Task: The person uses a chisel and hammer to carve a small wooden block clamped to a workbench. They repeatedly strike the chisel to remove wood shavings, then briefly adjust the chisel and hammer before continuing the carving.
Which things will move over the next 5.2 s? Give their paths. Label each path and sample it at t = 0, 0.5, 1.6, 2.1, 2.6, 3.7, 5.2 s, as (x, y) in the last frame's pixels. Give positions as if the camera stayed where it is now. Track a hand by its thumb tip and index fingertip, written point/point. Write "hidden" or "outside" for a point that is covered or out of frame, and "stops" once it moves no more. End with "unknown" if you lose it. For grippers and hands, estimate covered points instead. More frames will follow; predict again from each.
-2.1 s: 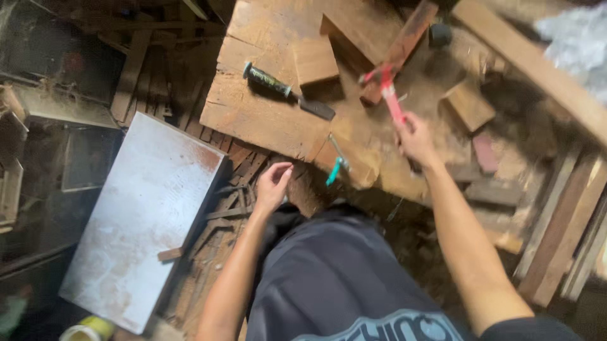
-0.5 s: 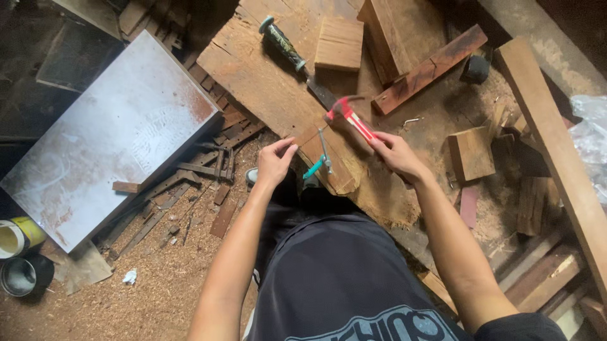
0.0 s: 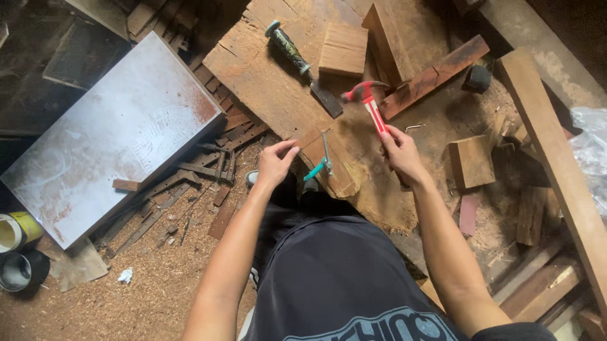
red claw hammer: (377, 118) (370, 132) (387, 123) (387, 128) (387, 128) (382, 131) (400, 117)
left hand: (296, 147)/(293, 140) (297, 150)/(294, 142) (324, 187)/(318, 182) stops
right hand: (383, 132)/(378, 125) (383, 149)/(375, 140) (391, 137)/(385, 131) (386, 145)/(384, 139) (390, 144)/(385, 139) (393, 148)/(386, 144) (399, 133)/(397, 127)

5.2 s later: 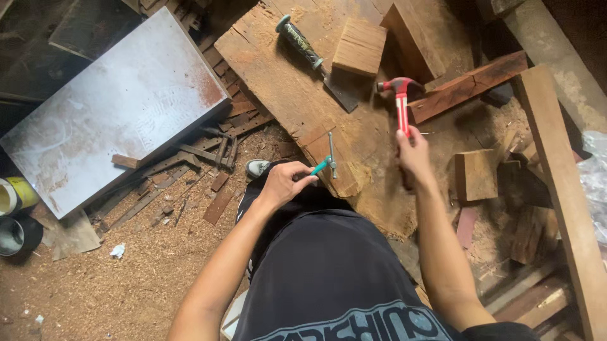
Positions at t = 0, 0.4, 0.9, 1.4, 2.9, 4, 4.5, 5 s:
red claw hammer: (403, 117) (397, 117) (381, 123) (365, 136) (375, 128) (385, 156) (413, 210) (443, 251)
left hand: (317, 180)/(313, 175) (316, 180)/(312, 174) (314, 178)/(310, 172) (312, 179)/(308, 172) (313, 178)/(308, 172) (335, 132)/(336, 119) (397, 116)/(398, 121) (430, 154)/(428, 164)
right hand: (400, 133)/(399, 127) (393, 133)/(394, 126) (378, 137)/(378, 122) (372, 153)/(371, 142) (385, 147)/(380, 140) (376, 168)/(381, 160) (403, 221)/(402, 212) (435, 259)/(428, 250)

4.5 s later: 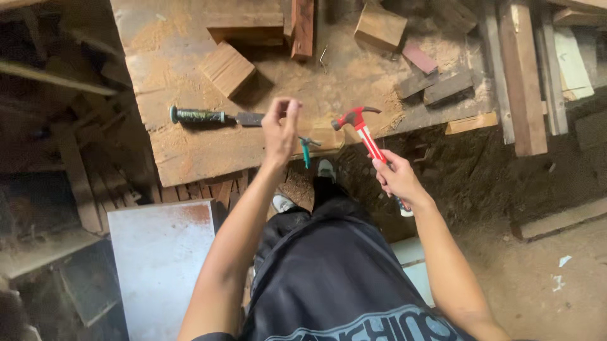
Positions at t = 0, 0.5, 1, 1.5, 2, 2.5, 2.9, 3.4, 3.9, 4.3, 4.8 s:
red claw hammer: (373, 149) (421, 153) (429, 153) (408, 165) (379, 177) (396, 175) (375, 179) (417, 165) (410, 164) (406, 164) (407, 168)
left hand: (292, 106)/(297, 107) (338, 107)/(346, 113) (339, 101)/(347, 110) (336, 98)/(342, 108) (336, 100)/(340, 111) (337, 97)/(341, 110) (337, 98)/(340, 112) (339, 99)/(343, 113) (341, 97)/(344, 111) (340, 96)/(343, 111) (337, 100)/(343, 109)
right hand: (374, 164)/(368, 158) (421, 164)/(411, 163) (426, 167)/(418, 164) (405, 175)/(397, 173) (379, 195)/(375, 192) (398, 187)/(392, 190) (377, 192)/(376, 202) (408, 176)/(403, 188) (408, 173)/(400, 184) (401, 173)/(394, 184) (401, 176)/(396, 186)

